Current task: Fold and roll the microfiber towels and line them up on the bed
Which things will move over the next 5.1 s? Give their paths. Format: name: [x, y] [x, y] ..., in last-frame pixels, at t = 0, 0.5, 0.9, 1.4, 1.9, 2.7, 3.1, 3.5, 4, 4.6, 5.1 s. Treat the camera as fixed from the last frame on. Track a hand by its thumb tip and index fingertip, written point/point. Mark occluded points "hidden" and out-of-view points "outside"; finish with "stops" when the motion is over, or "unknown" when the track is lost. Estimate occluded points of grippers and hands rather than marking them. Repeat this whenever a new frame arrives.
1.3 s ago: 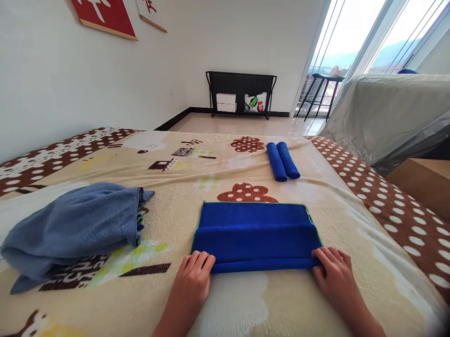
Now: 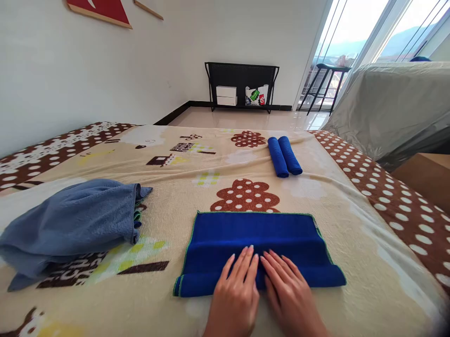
left hand: [247, 281]/[257, 255] [236, 272]/[244, 248] [211, 256]/[210, 234] [220, 246]/[222, 225] [231, 237]/[232, 218] [183, 313]/[205, 289] [190, 274]/[204, 269] [194, 285]/[212, 271] [201, 282]/[204, 255] [195, 281]/[199, 256] [229, 260]/[229, 235]
right hand: [273, 278]/[265, 257] [281, 267]/[278, 247] [303, 251]/[305, 233] [296, 242]/[297, 222] [288, 234]/[290, 216] [344, 302]/[335, 277] [334, 273]/[329, 265] [330, 275]/[321, 267] [310, 279]/[309, 252] [315, 275]/[314, 252] [288, 255]/[286, 234]

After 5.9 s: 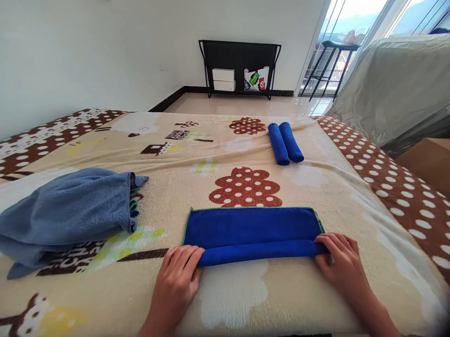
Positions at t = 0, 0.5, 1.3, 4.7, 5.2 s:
royal blue towel with green trim: [256, 237] [255, 246] [254, 247] [375, 63] [287, 121]
left hand: [193, 262]/[206, 254] [244, 270]/[255, 247] [185, 271]/[198, 255] [259, 255]/[272, 245] unknown
right hand: [325, 253]/[317, 246] [280, 268]/[267, 247] [328, 262]/[319, 245] outside [295, 133]/[298, 126]

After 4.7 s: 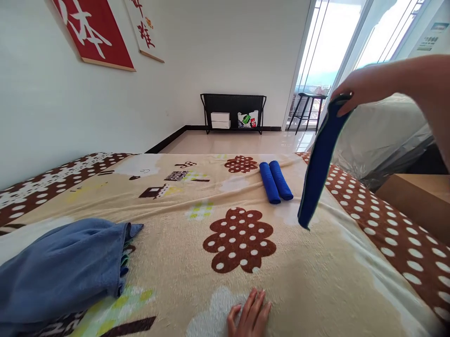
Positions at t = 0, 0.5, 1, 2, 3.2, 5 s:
royal blue towel with green trim: [320, 159] [277, 172] [276, 180] stops
gray-blue HAPPY LIFE towel: [62, 271] [62, 271] [62, 271] [129, 288] [281, 299] [254, 309]
right hand: [352, 122]/[371, 140] [282, 178]/[284, 172] [289, 210]/[285, 200] [294, 258]/[277, 254] [330, 270]/[327, 264] unknown

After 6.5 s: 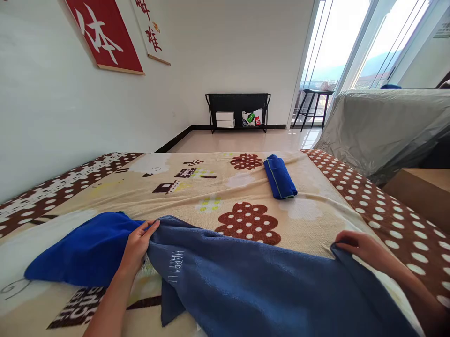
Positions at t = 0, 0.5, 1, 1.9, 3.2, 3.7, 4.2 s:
gray-blue HAPPY LIFE towel: [274, 286] [272, 273] [271, 269] [273, 261] hidden hidden [269, 269]
left hand: [163, 223]/[161, 224] [181, 216]/[178, 217] [183, 210]/[181, 213] [166, 235]/[161, 236] unknown
right hand: [337, 244]/[339, 243] [354, 208]/[350, 212] [334, 209]/[337, 208] [360, 231]/[365, 229] unknown

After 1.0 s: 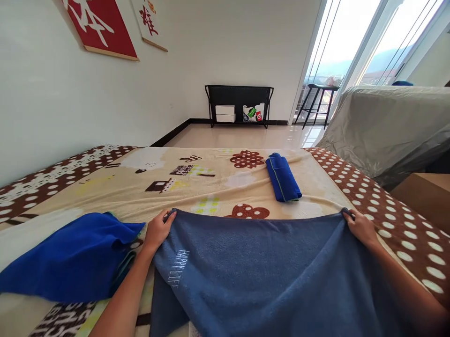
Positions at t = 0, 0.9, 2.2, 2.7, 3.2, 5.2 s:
gray-blue HAPPY LIFE towel: [271, 276] [273, 268] hidden hidden [270, 279] [270, 286]
left hand: [176, 213]/[175, 215] [157, 243]/[151, 242] unknown
right hand: [340, 215]/[343, 214] [370, 242]/[374, 238] unknown

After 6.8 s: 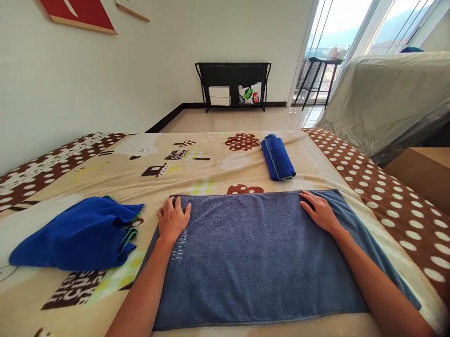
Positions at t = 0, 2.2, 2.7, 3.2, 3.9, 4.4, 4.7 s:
gray-blue HAPPY LIFE towel: [263, 253] [264, 251] [267, 256] [267, 252] [279, 254] [312, 242] [251, 199]
left hand: [189, 204]/[181, 197] [121, 319]/[115, 328] [266, 222]/[269, 206] [266, 199]/[263, 190] [263, 177]/[259, 174] [159, 110]/[169, 128] [141, 100]/[145, 112]

